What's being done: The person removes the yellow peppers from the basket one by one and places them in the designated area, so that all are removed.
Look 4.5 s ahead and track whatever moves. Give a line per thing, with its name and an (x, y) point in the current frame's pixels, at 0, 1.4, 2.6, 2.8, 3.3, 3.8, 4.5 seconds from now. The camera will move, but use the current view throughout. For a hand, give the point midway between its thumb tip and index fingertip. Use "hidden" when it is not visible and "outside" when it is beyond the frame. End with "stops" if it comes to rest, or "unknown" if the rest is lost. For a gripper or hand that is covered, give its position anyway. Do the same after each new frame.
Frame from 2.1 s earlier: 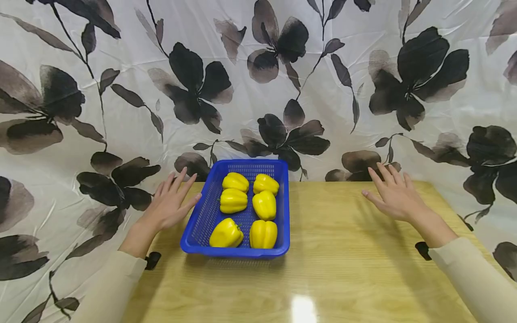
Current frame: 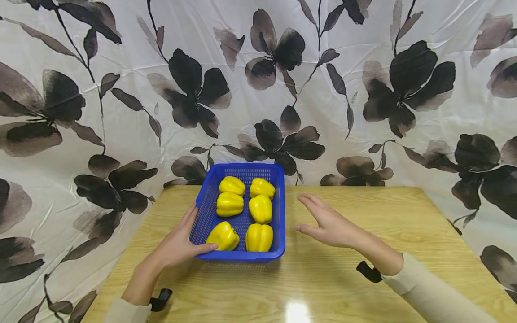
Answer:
yellow bell pepper: (259, 238) (259, 238) (247, 237) (247, 237) (245, 235) (244, 222) (252, 213)
right hand: (287, 209) (248, 239) (241, 240) (241, 241) (240, 235) (240, 220) (248, 208)

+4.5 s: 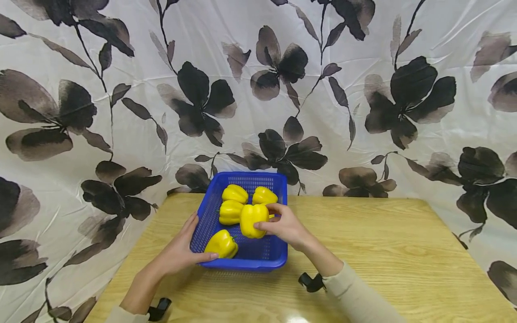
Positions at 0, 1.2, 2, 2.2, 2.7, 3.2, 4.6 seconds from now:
yellow bell pepper: (254, 221) (286, 210) (303, 205) stops
right hand: (250, 216) (282, 205) (299, 201) (301, 200) (303, 199) (299, 203) (303, 197)

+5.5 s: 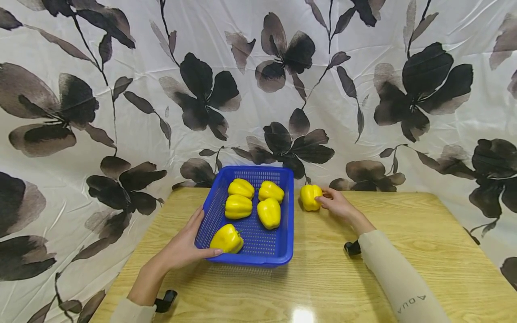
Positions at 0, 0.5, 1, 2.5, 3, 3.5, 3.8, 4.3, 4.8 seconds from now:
right hand: (310, 193) (309, 192) (310, 193) (298, 202) (282, 205) (267, 209) (258, 208) (253, 210) (255, 211)

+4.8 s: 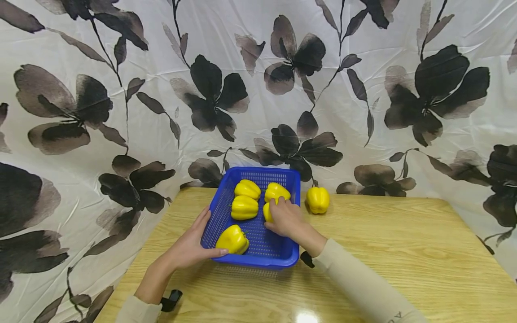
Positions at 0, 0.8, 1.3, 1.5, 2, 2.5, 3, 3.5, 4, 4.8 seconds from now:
yellow bell pepper: (270, 214) (270, 214) (268, 216) (265, 212) (263, 206) (266, 202) (268, 200) (277, 199) (289, 197) (304, 197)
right hand: (261, 213) (261, 209) (258, 209) (256, 204) (257, 198) (260, 194) (264, 193) (273, 191) (285, 190) (300, 189)

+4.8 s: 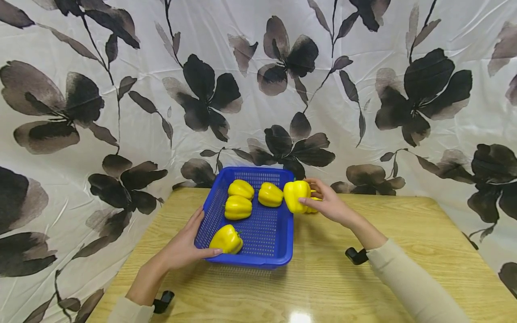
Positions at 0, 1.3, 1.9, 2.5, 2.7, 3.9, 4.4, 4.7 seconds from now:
yellow bell pepper: (297, 196) (326, 194) (336, 196) (337, 199) stops
right hand: (293, 189) (322, 188) (331, 189) (332, 192) stops

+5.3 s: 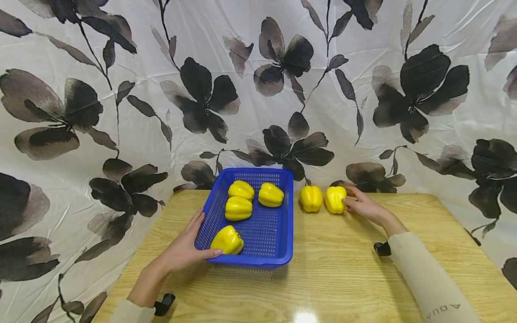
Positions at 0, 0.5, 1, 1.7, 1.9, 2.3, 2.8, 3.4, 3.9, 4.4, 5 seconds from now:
right hand: (333, 193) (340, 193) (334, 193) (301, 204) (289, 211) (272, 221) (254, 225) (235, 229) (224, 227) (226, 241) (223, 245)

